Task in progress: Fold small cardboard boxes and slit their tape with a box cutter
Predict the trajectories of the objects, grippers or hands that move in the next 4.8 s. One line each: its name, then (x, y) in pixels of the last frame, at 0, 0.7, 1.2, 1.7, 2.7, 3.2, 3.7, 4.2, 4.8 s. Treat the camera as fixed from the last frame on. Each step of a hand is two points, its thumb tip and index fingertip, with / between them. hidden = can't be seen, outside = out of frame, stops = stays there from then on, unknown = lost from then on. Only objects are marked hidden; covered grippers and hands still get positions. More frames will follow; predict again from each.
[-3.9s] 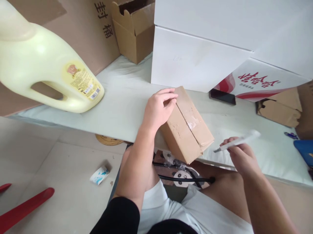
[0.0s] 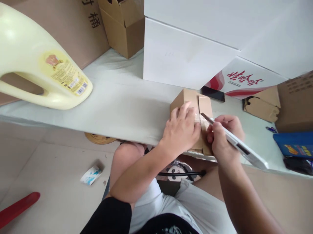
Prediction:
white box cutter: (236, 142) (231, 137) (227, 136) (231, 137) (235, 138) (234, 138) (248, 141) (221, 136) (216, 131)
left hand: (197, 124)/(195, 111) (193, 117)/(194, 105) (193, 116)/(194, 105) (192, 116)/(193, 105) (192, 116)/(193, 105) (193, 116)/(194, 105) (192, 116)/(194, 106) (190, 115)/(192, 105) (187, 115)/(197, 113)
right hand: (210, 122)/(209, 123) (204, 121)/(204, 117) (201, 120)/(201, 117) (205, 123)/(203, 119) (205, 127)/(202, 126) (206, 127)/(202, 125) (213, 133)/(211, 132) (219, 129)/(218, 127) (215, 134)/(214, 127)

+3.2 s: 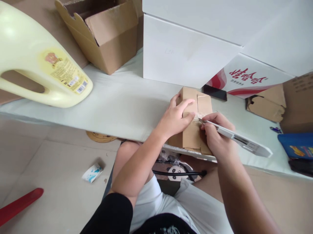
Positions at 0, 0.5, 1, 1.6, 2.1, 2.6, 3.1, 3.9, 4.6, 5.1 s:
small brown cardboard box: (194, 121) (194, 121) (192, 122) (192, 122) (194, 115) (194, 113) (196, 108) (195, 111) (192, 119) (189, 122)
white box cutter: (236, 137) (251, 140) (223, 135) (218, 130) stops
left hand: (193, 114)/(194, 103) (192, 115)/(194, 104) (190, 113)/(192, 103) (187, 113)/(197, 111) (194, 118)/(191, 107) (176, 109)/(176, 98) (166, 101)/(162, 91) (177, 125)/(175, 119) (166, 106)/(169, 103) unknown
right hand: (206, 125)/(203, 123) (214, 131)/(212, 131) (221, 128)/(220, 126) (217, 133)/(215, 126) (204, 133)/(204, 128) (203, 134)/(203, 129) (230, 135)/(211, 124) (211, 133)/(225, 126) (213, 139)/(214, 133) (210, 143)/(210, 138)

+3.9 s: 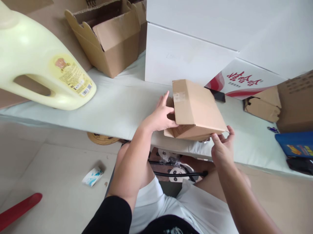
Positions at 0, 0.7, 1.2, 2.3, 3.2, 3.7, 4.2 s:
small brown cardboard box: (196, 112) (194, 120) (190, 122) (210, 150) (210, 143) (203, 137) (213, 120)
left hand: (179, 126)/(177, 120) (168, 108)/(171, 105) unknown
right hand: (212, 132)/(225, 126) (213, 138)/(214, 133) (211, 143)/(211, 138) (231, 137)/(230, 138) (238, 136)/(234, 141) (219, 141)/(217, 135) unknown

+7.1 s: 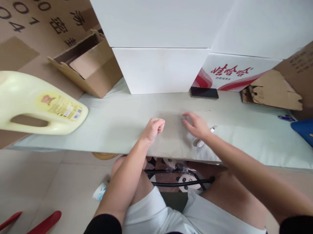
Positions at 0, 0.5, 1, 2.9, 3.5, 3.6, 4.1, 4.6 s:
small brown cardboard box: (90, 67) (90, 67) (90, 67) (184, 127) (182, 126) (182, 125) (180, 126) (179, 125)
left hand: (167, 121)/(155, 128) (142, 111)/(136, 122) (98, 80)/(91, 74) (151, 124)/(147, 132) (147, 122)/(151, 115) (148, 124)/(153, 115) (159, 131)/(159, 121) (155, 121)/(150, 98)
right hand: (183, 120)/(181, 116) (155, 129)/(153, 122) (156, 129)/(154, 123) unknown

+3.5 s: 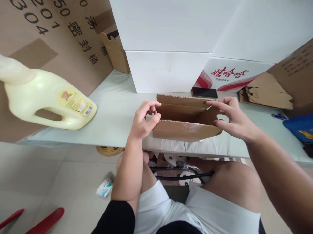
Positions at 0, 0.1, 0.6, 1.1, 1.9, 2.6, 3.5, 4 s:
small brown cardboard box: (187, 120) (187, 119) (184, 120) (184, 120) (181, 120) (186, 101) (181, 120) (177, 118)
left hand: (159, 115)/(162, 109) (160, 116)/(164, 109) (170, 121)/(168, 114) (163, 115)/(160, 95) (165, 116)/(166, 111) (158, 103)/(164, 107) (163, 115)/(161, 120) (171, 118)/(177, 109)
right hand: (212, 120)/(205, 104) (212, 122)/(205, 102) (209, 124)/(201, 112) (200, 128)/(215, 103) (198, 133)/(198, 117) unknown

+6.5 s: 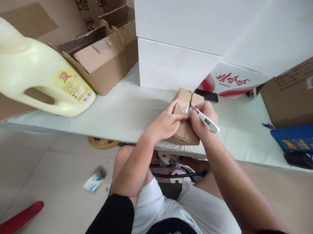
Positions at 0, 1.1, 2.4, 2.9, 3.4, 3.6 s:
white box cutter: (205, 120) (212, 126) (212, 140) (208, 140) hidden hidden
small brown cardboard box: (186, 118) (186, 118) (190, 112) (188, 110) (198, 134) (198, 136)
left hand: (177, 120)/(190, 119) (178, 118)/(181, 112) (184, 121)/(187, 104) (171, 98)/(172, 107) (188, 118)/(190, 120) (187, 127)/(192, 123)
right hand: (192, 112)/(195, 111) (194, 118)/(195, 119) (212, 137)/(212, 132) (213, 140)/(212, 131) (224, 126)/(219, 122) (211, 133)/(213, 123)

